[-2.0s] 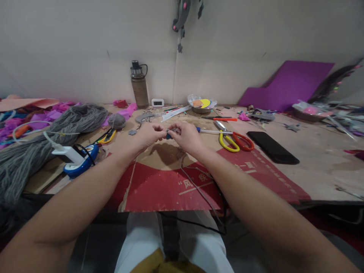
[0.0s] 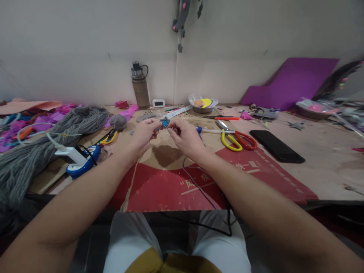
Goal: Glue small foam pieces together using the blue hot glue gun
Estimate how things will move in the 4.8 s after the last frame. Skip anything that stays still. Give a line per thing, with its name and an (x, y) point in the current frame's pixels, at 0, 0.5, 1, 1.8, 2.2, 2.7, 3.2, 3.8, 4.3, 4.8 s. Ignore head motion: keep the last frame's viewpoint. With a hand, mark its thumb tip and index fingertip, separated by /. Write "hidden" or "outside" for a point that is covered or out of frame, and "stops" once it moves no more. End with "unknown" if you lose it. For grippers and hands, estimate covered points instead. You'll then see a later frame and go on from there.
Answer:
right hand: (170, 130)/(168, 131) (170, 130)/(167, 132) (169, 130)/(167, 132) (169, 130)/(167, 132) (169, 131)/(166, 133) (170, 126)/(169, 133) (172, 122)/(172, 128) (174, 118)/(172, 127) (166, 125)/(171, 129) (164, 131)/(166, 128)

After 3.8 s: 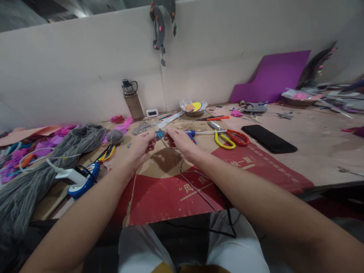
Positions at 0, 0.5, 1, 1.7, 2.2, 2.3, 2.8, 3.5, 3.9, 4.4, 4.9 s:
left hand: (158, 136)/(156, 139) (158, 135)/(155, 137) (159, 135)/(156, 137) (160, 135)/(156, 137) (161, 136)/(158, 138) (162, 136)/(159, 138) (162, 135)/(162, 139) (165, 143)/(161, 141) (162, 139)/(156, 140) (163, 138)/(157, 139) (161, 135)/(155, 135)
right hand: (165, 128)/(165, 136) (159, 136)/(164, 139) (158, 141)/(160, 138) (161, 134)/(164, 139) (161, 134)/(166, 138) (162, 134)/(167, 139) (166, 135)/(171, 139) (164, 140)/(168, 143) (165, 137)/(168, 138) stops

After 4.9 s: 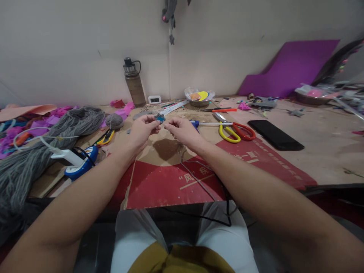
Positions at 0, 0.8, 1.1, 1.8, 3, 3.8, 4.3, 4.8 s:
small blue foam star with gray yarn: (161, 118) (143, 106) stops
blue hot glue gun: (195, 124) (184, 125) (181, 121) (167, 104) stops
left hand: (163, 122)/(157, 121) (146, 110)/(141, 110) stops
right hand: (164, 124)/(168, 130) (186, 132)/(191, 129) unknown

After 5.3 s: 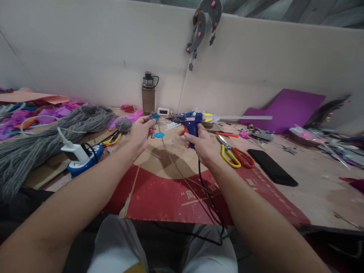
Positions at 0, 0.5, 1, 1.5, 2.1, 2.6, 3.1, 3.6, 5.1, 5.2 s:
small blue foam star with gray yarn: (155, 117) (160, 119) (169, 125) (170, 127) (172, 128) (177, 127) (176, 129) (175, 129) (177, 132) (177, 132)
blue hot glue gun: (190, 121) (193, 142) (203, 142) (203, 142) hidden hidden hidden hidden hidden hidden
left hand: (158, 121)/(153, 120) (162, 124)/(158, 123) (169, 129)/(163, 129) (170, 130)/(163, 130) (172, 132)/(165, 130) (178, 132)/(175, 130) (179, 134)/(176, 135) (179, 133)/(174, 136) stops
right hand: (184, 134)/(187, 128) (193, 135)/(198, 137) (170, 133)/(177, 128) (174, 131)/(174, 135) (176, 129)/(175, 133) (180, 129)/(182, 132) (181, 130)/(181, 134) (179, 132)/(179, 133) (182, 133)/(182, 138) (182, 133)/(182, 137)

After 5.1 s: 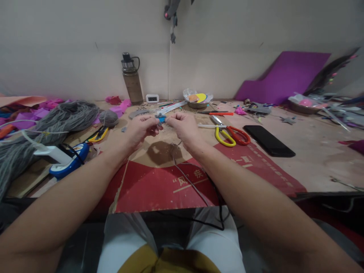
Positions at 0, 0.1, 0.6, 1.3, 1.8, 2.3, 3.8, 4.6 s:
small blue foam star with gray yarn: (162, 119) (161, 119) (159, 120) (162, 121) (160, 126) (158, 124) (140, 109) (137, 105)
blue hot glue gun: hidden hidden hidden hidden hidden hidden (186, 94) (167, 100)
left hand: (162, 121)/(160, 126) (164, 122)/(160, 126) (160, 125)/(159, 127) (163, 122)/(161, 125) (163, 129)/(161, 130) (159, 128)/(159, 130) (142, 111)/(141, 112) (140, 108)/(138, 109)
right hand: (167, 119)/(168, 124) (167, 120)/(168, 124) (163, 121)/(164, 125) (167, 121)/(170, 124) (165, 125)/(167, 128) (163, 125)/(164, 127) (180, 115)/(183, 109) (167, 116)/(166, 107)

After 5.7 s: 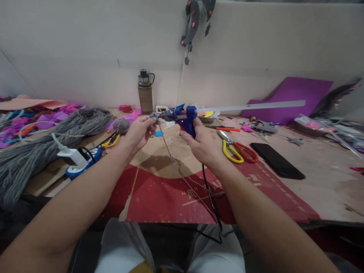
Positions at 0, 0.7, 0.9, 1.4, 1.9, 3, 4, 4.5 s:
small blue foam star with gray yarn: (155, 117) (155, 117) (155, 117) (154, 117) (159, 120) (167, 127) (172, 131) (172, 132)
blue hot glue gun: (184, 116) (184, 117) (184, 116) (188, 114) (194, 136) (204, 140) hidden hidden
left hand: (158, 119)/(156, 121) (159, 119)/(156, 122) (158, 120)/(156, 121) (157, 119)/(153, 122) (161, 123)/(158, 124) (171, 129)/(169, 128) (176, 130)/(174, 129) (178, 130)/(172, 130)
right hand: (182, 131)/(180, 115) (182, 131)/(180, 117) (182, 131)/(179, 117) (184, 129)/(183, 121) (193, 137)/(198, 140) (174, 126)/(175, 132) stops

